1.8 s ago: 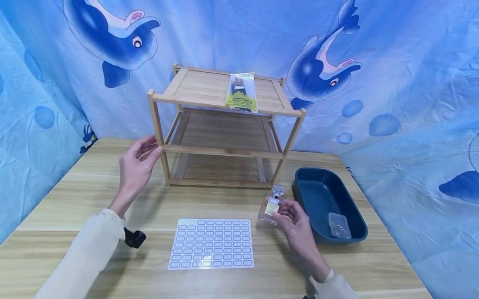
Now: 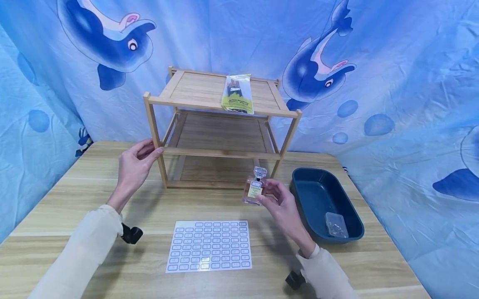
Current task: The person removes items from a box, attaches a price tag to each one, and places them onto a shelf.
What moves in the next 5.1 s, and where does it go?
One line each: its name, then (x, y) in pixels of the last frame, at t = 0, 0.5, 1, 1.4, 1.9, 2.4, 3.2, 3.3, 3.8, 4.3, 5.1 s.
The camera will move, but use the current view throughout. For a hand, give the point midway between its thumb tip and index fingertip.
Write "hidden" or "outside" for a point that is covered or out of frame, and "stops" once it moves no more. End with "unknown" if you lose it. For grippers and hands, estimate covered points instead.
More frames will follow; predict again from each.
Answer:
glass perfume bottle: (255, 188) (247, 176) (238, 165) (237, 158) (235, 152) (231, 149) (227, 141) (227, 139) (227, 134) (224, 131) (224, 131)
right hand: (256, 191) (249, 179) (240, 168) (239, 162) (236, 155) (233, 152) (228, 142) (228, 140) (228, 137) (226, 133) (224, 133)

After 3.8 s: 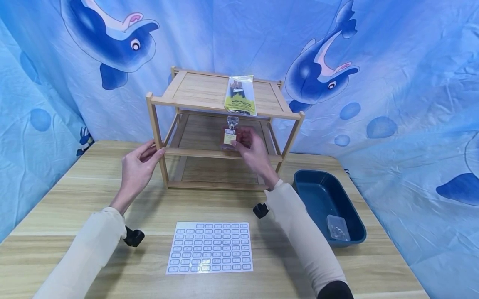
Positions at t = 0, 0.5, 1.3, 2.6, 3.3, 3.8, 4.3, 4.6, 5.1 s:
right hand: (230, 138) (228, 134) (226, 134) (230, 133) (245, 138) (247, 152) (255, 164) (261, 170) (277, 177)

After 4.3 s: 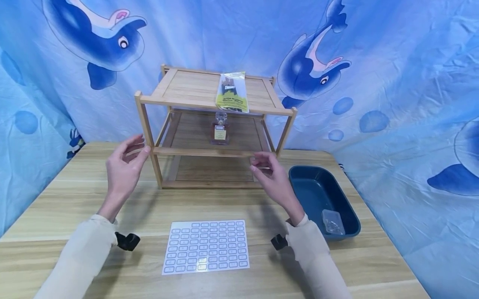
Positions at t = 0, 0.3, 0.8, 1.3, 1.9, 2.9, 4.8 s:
left hand: (138, 141) (135, 145) (181, 170) (222, 188) (250, 205) (283, 222) (303, 224)
right hand: (249, 161) (255, 167) (271, 174) (283, 179) (299, 186) (324, 197) (335, 217)

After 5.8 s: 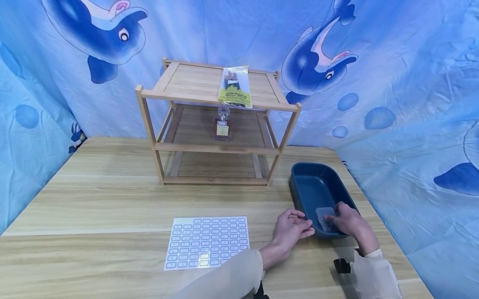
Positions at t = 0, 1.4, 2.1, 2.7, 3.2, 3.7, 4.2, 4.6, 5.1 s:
small clear plastic box of metal pins: hidden (327, 211) (325, 202) (318, 204) (301, 208) (283, 218) (276, 224) (273, 225) (271, 226)
left hand: (307, 221) (306, 221) (306, 221) (285, 213) (254, 205) (229, 199) (207, 197) (196, 198) (176, 199)

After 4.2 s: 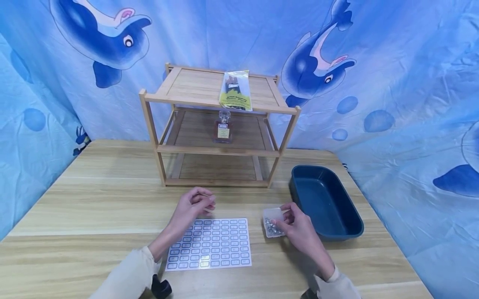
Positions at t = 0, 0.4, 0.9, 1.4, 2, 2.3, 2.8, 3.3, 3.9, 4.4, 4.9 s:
left hand: (208, 198) (197, 199) (177, 200) (174, 202) (172, 203) (172, 208) (173, 216) (175, 222) (175, 226) (175, 224) (177, 220)
right hand: (273, 218) (271, 219) (270, 220) (269, 222) (271, 216) (266, 212) (246, 219) (238, 222) (237, 225) (237, 224) (237, 219)

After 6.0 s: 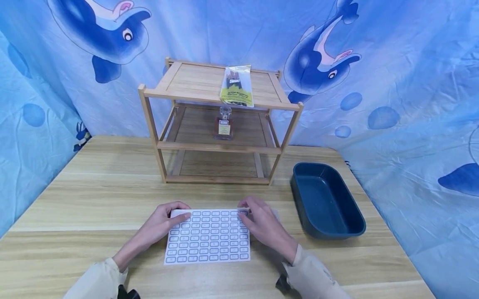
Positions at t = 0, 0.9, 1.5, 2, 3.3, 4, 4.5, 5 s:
right hand: (234, 214) (200, 218) (190, 217) stops

